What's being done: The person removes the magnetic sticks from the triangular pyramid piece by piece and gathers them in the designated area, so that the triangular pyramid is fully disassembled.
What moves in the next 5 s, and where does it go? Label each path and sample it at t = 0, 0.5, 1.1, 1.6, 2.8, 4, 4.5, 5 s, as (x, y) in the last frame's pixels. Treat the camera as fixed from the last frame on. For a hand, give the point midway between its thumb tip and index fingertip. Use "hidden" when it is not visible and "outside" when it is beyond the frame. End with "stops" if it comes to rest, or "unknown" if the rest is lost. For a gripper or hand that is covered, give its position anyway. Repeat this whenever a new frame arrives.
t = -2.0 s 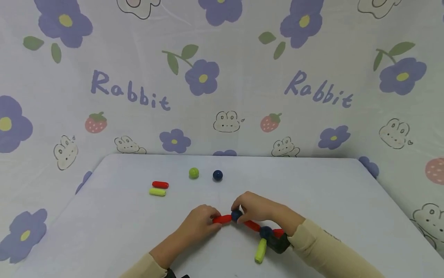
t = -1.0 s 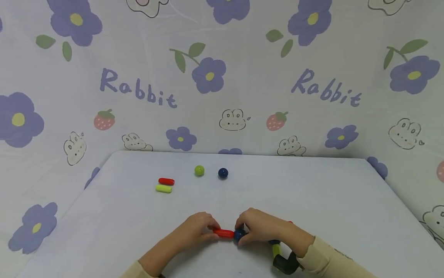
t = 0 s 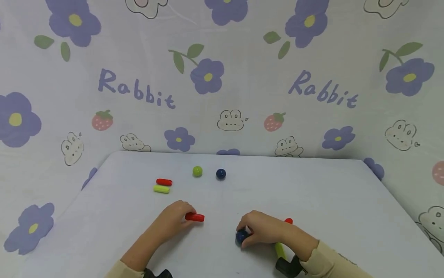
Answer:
red magnetic stick: (195, 218) (163, 204) (158, 198) stops
dark blue magnetic ball: (242, 237) (243, 237) (243, 236) (241, 237) (239, 236) (218, 221) (235, 206) (244, 180)
left hand: (201, 212) (173, 200) (168, 193) (167, 192) (231, 216) (227, 215) (241, 199) (247, 176)
right hand: (241, 229) (241, 229) (242, 229) (242, 228) (250, 227) (254, 224) stops

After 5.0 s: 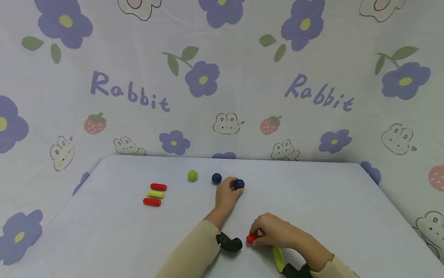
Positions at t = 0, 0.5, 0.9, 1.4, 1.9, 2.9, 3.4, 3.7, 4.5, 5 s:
red magnetic stick: (255, 239) (255, 240) (256, 240) (256, 240) (249, 242) (222, 235) (207, 228) (174, 216) (147, 212) (147, 211)
yellow-green magnetic stick: (279, 259) (279, 259) (279, 259) (279, 259) (270, 261) (267, 265) stops
dark blue magnetic ball: hidden hidden (271, 235) (272, 237) (265, 239) (264, 244) stops
red magnetic stick: hidden (285, 227) (285, 227) (285, 227) (273, 234) stops
left hand: (243, 180) (243, 176) (242, 177) (239, 190) (251, 227) (227, 227) (210, 220) (182, 213) (156, 206) (157, 206)
right hand: (251, 232) (252, 233) (259, 227) (268, 231) (261, 231) stops

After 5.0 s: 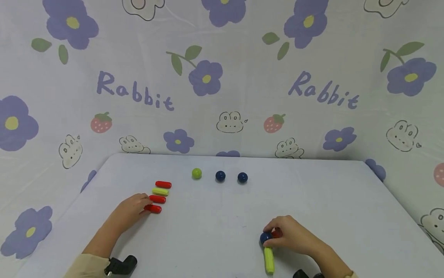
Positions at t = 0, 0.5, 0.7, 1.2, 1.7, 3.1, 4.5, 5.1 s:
yellow-green magnetic stick: (268, 260) (255, 256) (252, 253) (240, 239) (239, 239) (151, 222) (148, 219) (147, 219)
dark blue magnetic ball: (266, 239) (259, 236) (256, 236) (256, 239) (256, 239) (259, 238) (256, 239) (248, 239)
red magnetic stick: (277, 234) (269, 235) (267, 235) (266, 236) (265, 235) (269, 233) (273, 237) (264, 240)
left hand: (162, 203) (227, 230) (252, 249) (240, 231) (241, 232) (161, 216) (168, 210) (248, 230)
right hand: (262, 229) (256, 227) (254, 227) (254, 230) (253, 230) (257, 229) (266, 230) (260, 233)

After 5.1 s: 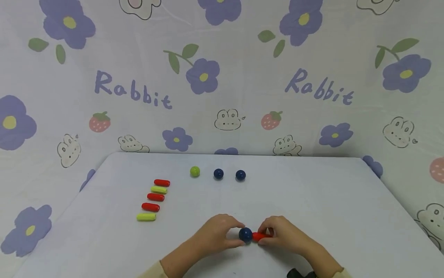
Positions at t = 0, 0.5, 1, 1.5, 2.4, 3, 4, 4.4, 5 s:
dark blue magnetic ball: (246, 235) (245, 236) (253, 212) (260, 193) (262, 177) stops
red magnetic stick: (262, 236) (261, 237) (267, 231) (276, 228) (284, 227) (286, 227) (284, 227) (274, 228) (245, 236)
right hand: (258, 229) (257, 230) (264, 224) (272, 221) (281, 220) (283, 219) (280, 219) (272, 221) (256, 230)

